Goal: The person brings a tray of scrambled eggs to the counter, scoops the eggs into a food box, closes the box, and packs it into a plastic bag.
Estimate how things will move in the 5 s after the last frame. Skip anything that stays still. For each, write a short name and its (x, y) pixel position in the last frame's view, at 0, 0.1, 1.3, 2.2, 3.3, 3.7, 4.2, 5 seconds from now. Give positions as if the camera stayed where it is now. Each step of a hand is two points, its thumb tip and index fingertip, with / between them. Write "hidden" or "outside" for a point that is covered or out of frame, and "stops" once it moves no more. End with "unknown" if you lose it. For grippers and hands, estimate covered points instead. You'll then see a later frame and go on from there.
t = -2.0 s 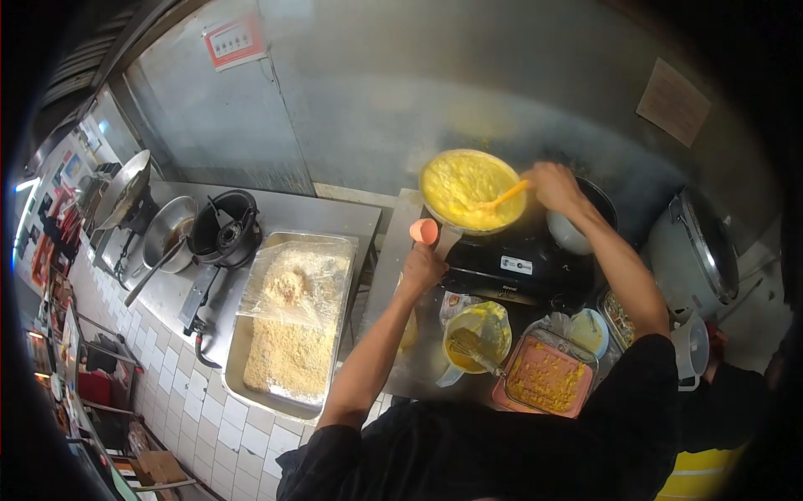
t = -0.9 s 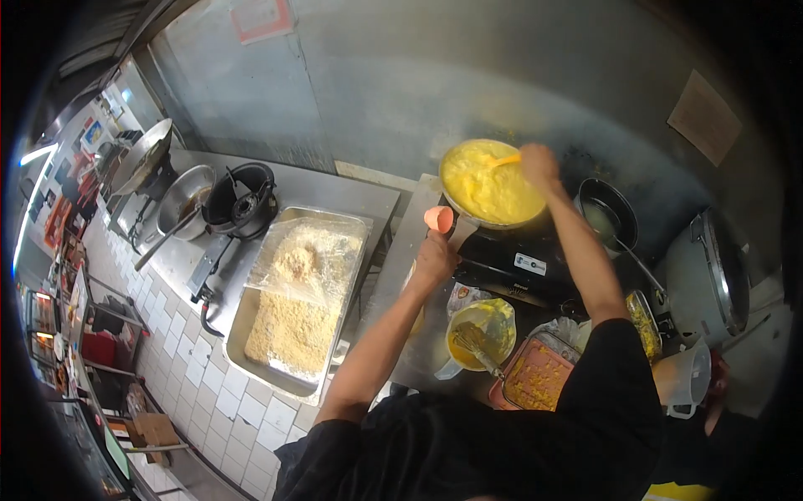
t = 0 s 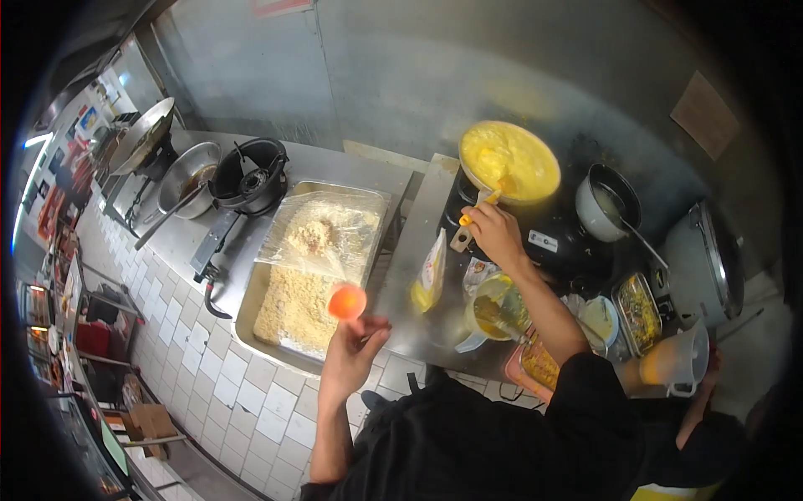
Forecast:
pink measuring scoop: (348, 303) (301, 346) (158, 384) (100, 394) (135, 490) outside outside hidden
left hand: (384, 333)/(369, 332) (339, 370)/(326, 369) (181, 389)/(186, 391) (103, 392)/(103, 386) (142, 486)/(141, 482) outside outside outside
right hand: (470, 224)/(467, 213) (460, 231)/(459, 219) (272, 407)/(284, 399) (116, 360)/(125, 365) (141, 492)/(150, 495) outside outside outside

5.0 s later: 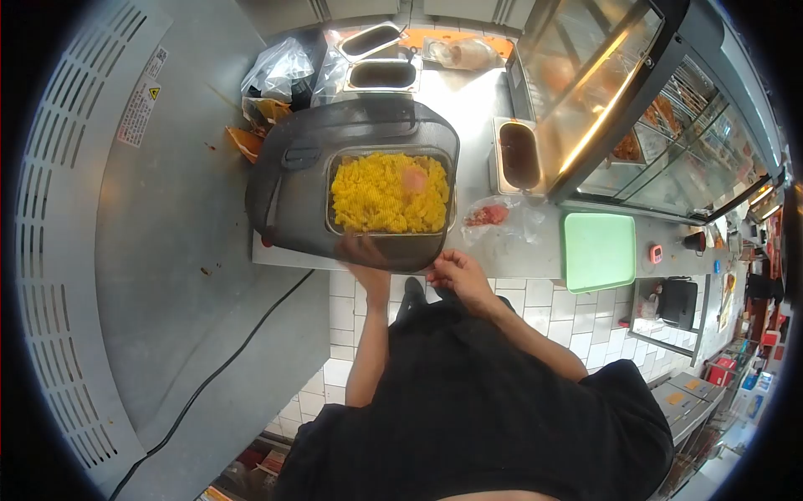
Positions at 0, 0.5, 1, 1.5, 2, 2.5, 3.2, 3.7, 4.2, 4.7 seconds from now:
pink measuring scoop: (413, 180) (419, 294) stops
metal tray of scrambled eggs: (389, 193) (390, 192) (391, 225) (386, 263) (383, 270) (382, 281) (366, 333) (472, 358) (643, 401) (676, 429)
left hand: (376, 237)/(366, 230) (389, 232)/(383, 227) (381, 263)/(380, 259) (360, 290)/(359, 285) (358, 294)/(355, 289) (360, 307)/(356, 302) (352, 359)/(345, 348) (445, 383)/(431, 365) (643, 399)/(644, 392) (680, 410)/(680, 413)
right hand: (437, 259)/(435, 261) (443, 249)/(442, 248) (452, 239)/(451, 236) (460, 226)/(456, 224) (457, 232)/(457, 227) (432, 248)/(433, 251) (392, 298)/(401, 299) (534, 355)/(524, 355) (655, 423)/(645, 423) (669, 452)/(663, 451)

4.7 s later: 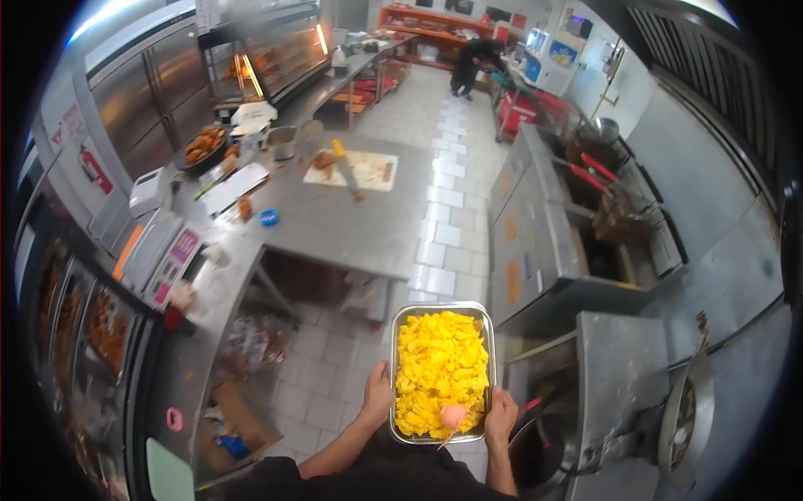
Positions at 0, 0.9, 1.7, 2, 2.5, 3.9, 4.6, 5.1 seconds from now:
metal tray of scrambled eggs: (442, 372) (464, 147) (425, 78) (401, 66) (368, 49) (311, 66) stops
left hand: (392, 368)/(401, 366) (438, 145)/(439, 148) (410, 82)/(410, 85) (388, 70)/(388, 74) (359, 52)/(361, 56) (335, 57)/(330, 62) (327, 48)/(319, 52) (331, 56)/(324, 54)
right hand: (497, 389)/(489, 397) (493, 151)/(490, 159) (444, 78)/(443, 83) (416, 66)/(416, 71) (382, 48)/(382, 52) (302, 64)/(301, 67) (318, 52)/(316, 52) (320, 53)/(319, 54)

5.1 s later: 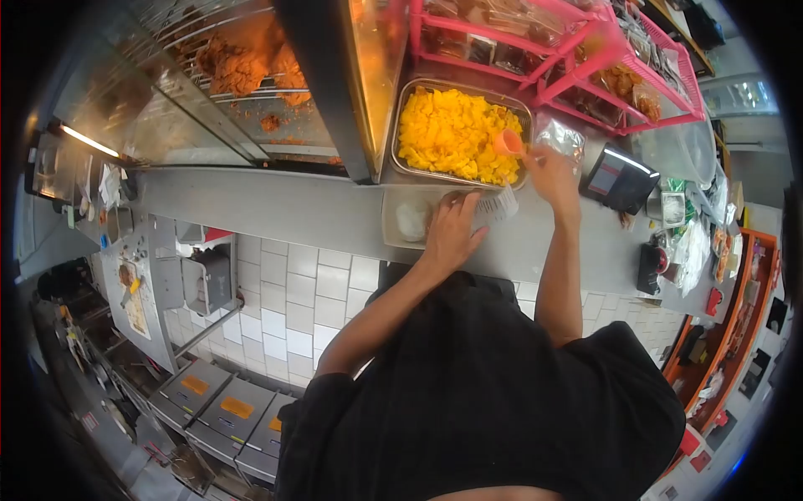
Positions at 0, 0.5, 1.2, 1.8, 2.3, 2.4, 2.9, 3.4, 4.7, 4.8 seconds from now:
pink measuring scoop: (508, 143) (508, 143) (508, 143) (508, 143) (508, 143) (508, 143) (508, 143) (507, 139) (486, 149) (484, 150)
white order receipt: (497, 205) (548, 186) (455, 224) (404, 189) (413, 191) (414, 189) (419, 189) (416, 186) (384, 211) (388, 211)
small clear plastic packet: hidden hidden hidden hidden (479, 88) (534, 139) (543, 148) (549, 134) hidden hidden
left hand: (481, 220)/(478, 190) (531, 216)/(529, 143) (429, 251)/(436, 196) (383, 231)/(370, 160) (345, 203)/(381, 161) (348, 199)/(381, 160) (337, 203)/(386, 154) (331, 205)/(390, 155) (308, 233)/(353, 180) (309, 232)/(355, 178)
right hand: (529, 156)/(536, 151) (561, 137)/(561, 132) (477, 80)/(473, 76) (434, 72)/(429, 72) (489, 99)/(487, 89) (518, 150)/(514, 141) (528, 170)/(533, 164) (516, 155)/(519, 152) (498, 157)/(486, 152) (497, 156)/(486, 150)

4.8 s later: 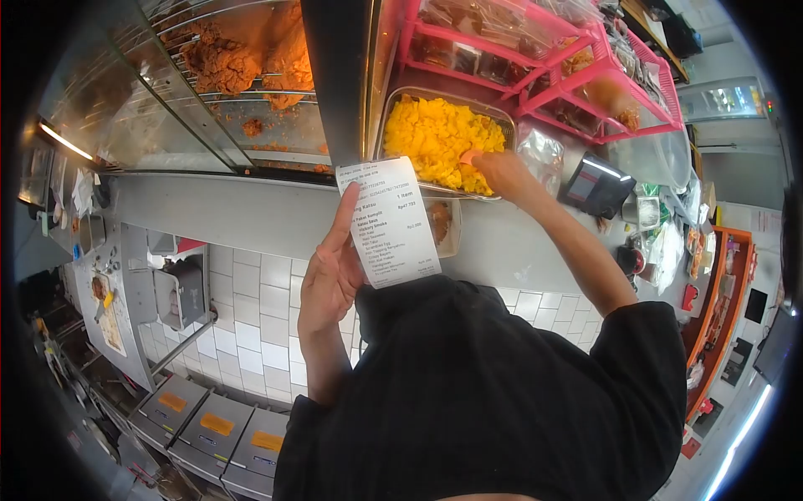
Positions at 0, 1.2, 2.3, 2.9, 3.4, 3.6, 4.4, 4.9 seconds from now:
pink measuring scoop: (470, 159) (474, 179) (479, 250) (476, 192) (499, 140) stops
white order receipt: (389, 222) (403, 215) (382, 253) (330, 305) (380, 283) (389, 289) (476, 308) (477, 336)
orange-lidded food box: (439, 227) (439, 227) (421, 229) (497, 245) stops
left hand: (313, 244)/(355, 187) (326, 231)/(374, 181) (394, 242)/(396, 178) (347, 290)/(354, 241) (375, 248)/(372, 231) (394, 257)/(391, 239) (469, 294)/(452, 276) (469, 319)/(469, 317)
right hand: (483, 166)/(472, 159) (481, 200)/(480, 165) (483, 257)/(477, 250) (475, 211)/(493, 194) (495, 159)/(514, 133) (531, 156)/(548, 131) (631, 138)/(626, 138) (616, 266)/(616, 259)

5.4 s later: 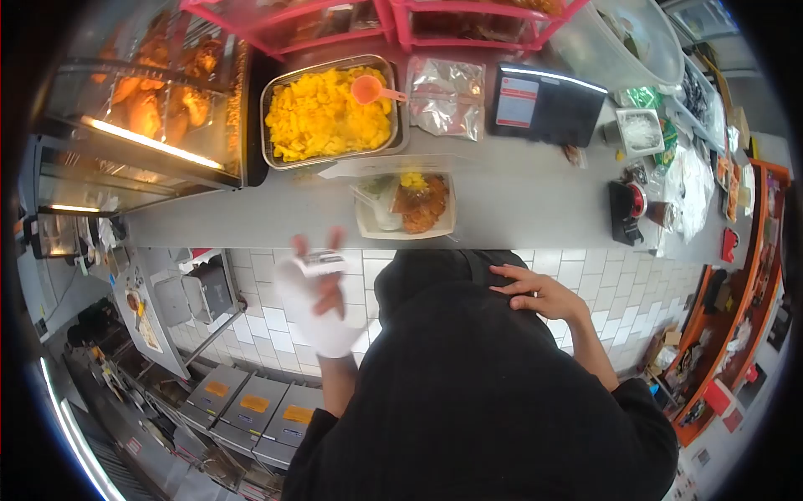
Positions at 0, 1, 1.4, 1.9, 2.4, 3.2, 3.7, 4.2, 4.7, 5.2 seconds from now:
pink measuring scoop: (366, 89) (366, 89) (366, 89) (366, 89) (366, 89) (365, 87) (325, 144) (343, 125) (489, 170) (437, 179)
white order receipt: (321, 301) (562, 188) (559, 189) (427, 238) stops
left hand: (295, 265)/(303, 237) (516, 233)/(522, 185) (517, 232)/(518, 176) (520, 206)/(536, 173) (380, 196)/(369, 181) (315, 196)/(322, 193) (331, 159)/(347, 160) (339, 170)/(346, 169) (349, 184)/(347, 176) (349, 185)/(346, 177)
right hand: (510, 305)/(498, 286) (542, 213)/(541, 207) (544, 208)/(539, 193) (556, 214)/(551, 198) (522, 187)/(521, 194) (382, 89)/(387, 78) (349, 154)/(339, 152) (359, 119)/(363, 120) (516, 188)/(502, 198) (463, 197)/(454, 183)

